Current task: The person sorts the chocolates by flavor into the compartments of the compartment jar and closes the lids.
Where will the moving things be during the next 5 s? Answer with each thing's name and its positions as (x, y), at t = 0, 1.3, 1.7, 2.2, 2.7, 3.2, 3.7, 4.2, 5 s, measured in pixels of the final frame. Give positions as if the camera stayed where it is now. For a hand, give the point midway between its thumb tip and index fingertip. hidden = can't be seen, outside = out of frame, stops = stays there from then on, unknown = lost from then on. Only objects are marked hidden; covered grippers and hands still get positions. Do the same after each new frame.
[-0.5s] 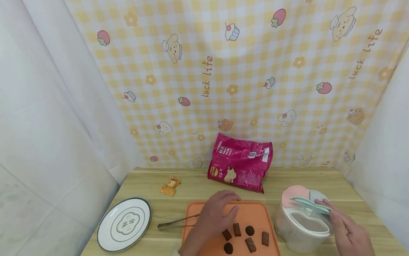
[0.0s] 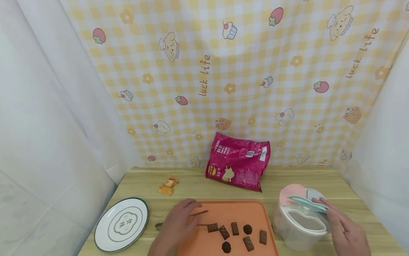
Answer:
metal tongs: (197, 220) (189, 220) (190, 220) (197, 233) (207, 247) (211, 247) (213, 247) (248, 225) (279, 217)
round dark chocolate: (226, 247) (226, 247) (226, 247) (226, 247) (226, 247) (228, 249) (231, 250) (264, 225) (300, 215)
left hand: (199, 213) (179, 223) (179, 223) (185, 239) (199, 251) (198, 250) (200, 249) (227, 229) (264, 222)

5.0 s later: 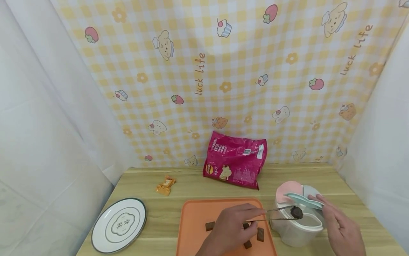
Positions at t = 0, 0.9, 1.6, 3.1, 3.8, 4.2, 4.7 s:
metal tongs: (271, 215) (256, 225) (231, 253) (257, 227) (270, 216) (272, 217) (267, 219)
round dark chocolate: hidden hidden hidden (281, 223) (293, 211) hidden hidden
left hand: (260, 220) (249, 230) outside (247, 233) (261, 222) (262, 223) (256, 225)

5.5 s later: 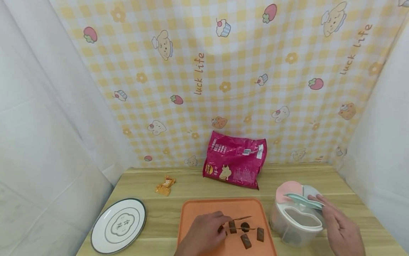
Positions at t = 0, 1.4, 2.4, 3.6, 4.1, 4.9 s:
metal tongs: (233, 224) (239, 213) (277, 218) (271, 220) (226, 217) (185, 220)
round dark chocolate: (245, 227) (260, 210) (299, 215) hidden hidden hidden
left hand: (226, 228) (232, 220) (267, 224) (259, 227) (218, 223) (179, 224)

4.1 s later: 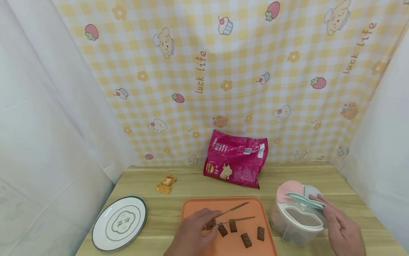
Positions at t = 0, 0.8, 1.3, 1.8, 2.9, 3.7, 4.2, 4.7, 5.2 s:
metal tongs: (227, 216) (186, 219) (182, 221) (181, 221) (178, 222) stops
mint green flip lid: (305, 201) (305, 200) (305, 200) (305, 201) (312, 205) (310, 210) (307, 217) (308, 218) (310, 221)
left hand: (218, 222) (179, 222) (175, 226) (178, 222) (304, 214) (298, 213) (295, 221) (298, 225) (310, 228)
right hand: (319, 202) (319, 203) (319, 203) (319, 203) (320, 203) (319, 208) stops

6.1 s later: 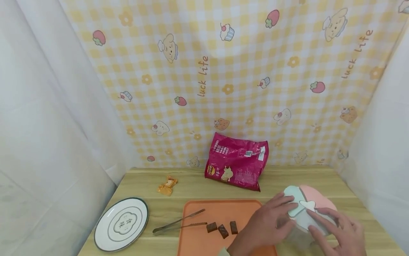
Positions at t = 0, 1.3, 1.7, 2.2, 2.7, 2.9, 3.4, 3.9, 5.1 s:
metal tongs: (180, 223) (180, 223) (180, 223) (180, 223) (180, 223) (180, 223) (183, 222) (182, 222) (186, 228)
pale gray flip lid: (311, 221) (308, 216) (307, 208) stops
left hand: (297, 213) (296, 210) (293, 206) (289, 205) (243, 206) (223, 209) (182, 219) (175, 227) (179, 234)
right hand: (307, 220) (314, 219) (318, 211) stops

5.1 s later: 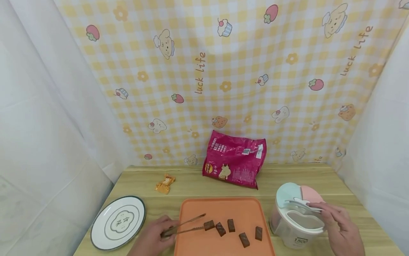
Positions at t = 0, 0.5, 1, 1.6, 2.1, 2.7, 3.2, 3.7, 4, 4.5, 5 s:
metal tongs: (183, 227) (185, 230) (186, 230) (212, 223) (238, 222) (269, 218) (275, 217) (275, 219) (273, 221) (244, 222) (207, 229)
rectangular brown chocolate: (209, 225) (210, 227) (209, 226) (239, 221) (265, 221) (296, 219) (301, 221) hidden hidden hidden hidden
left hand: (176, 233) (177, 237) (175, 235) (200, 228) (223, 227) (252, 221) (260, 219) (261, 220) (258, 223) (234, 226) (199, 235)

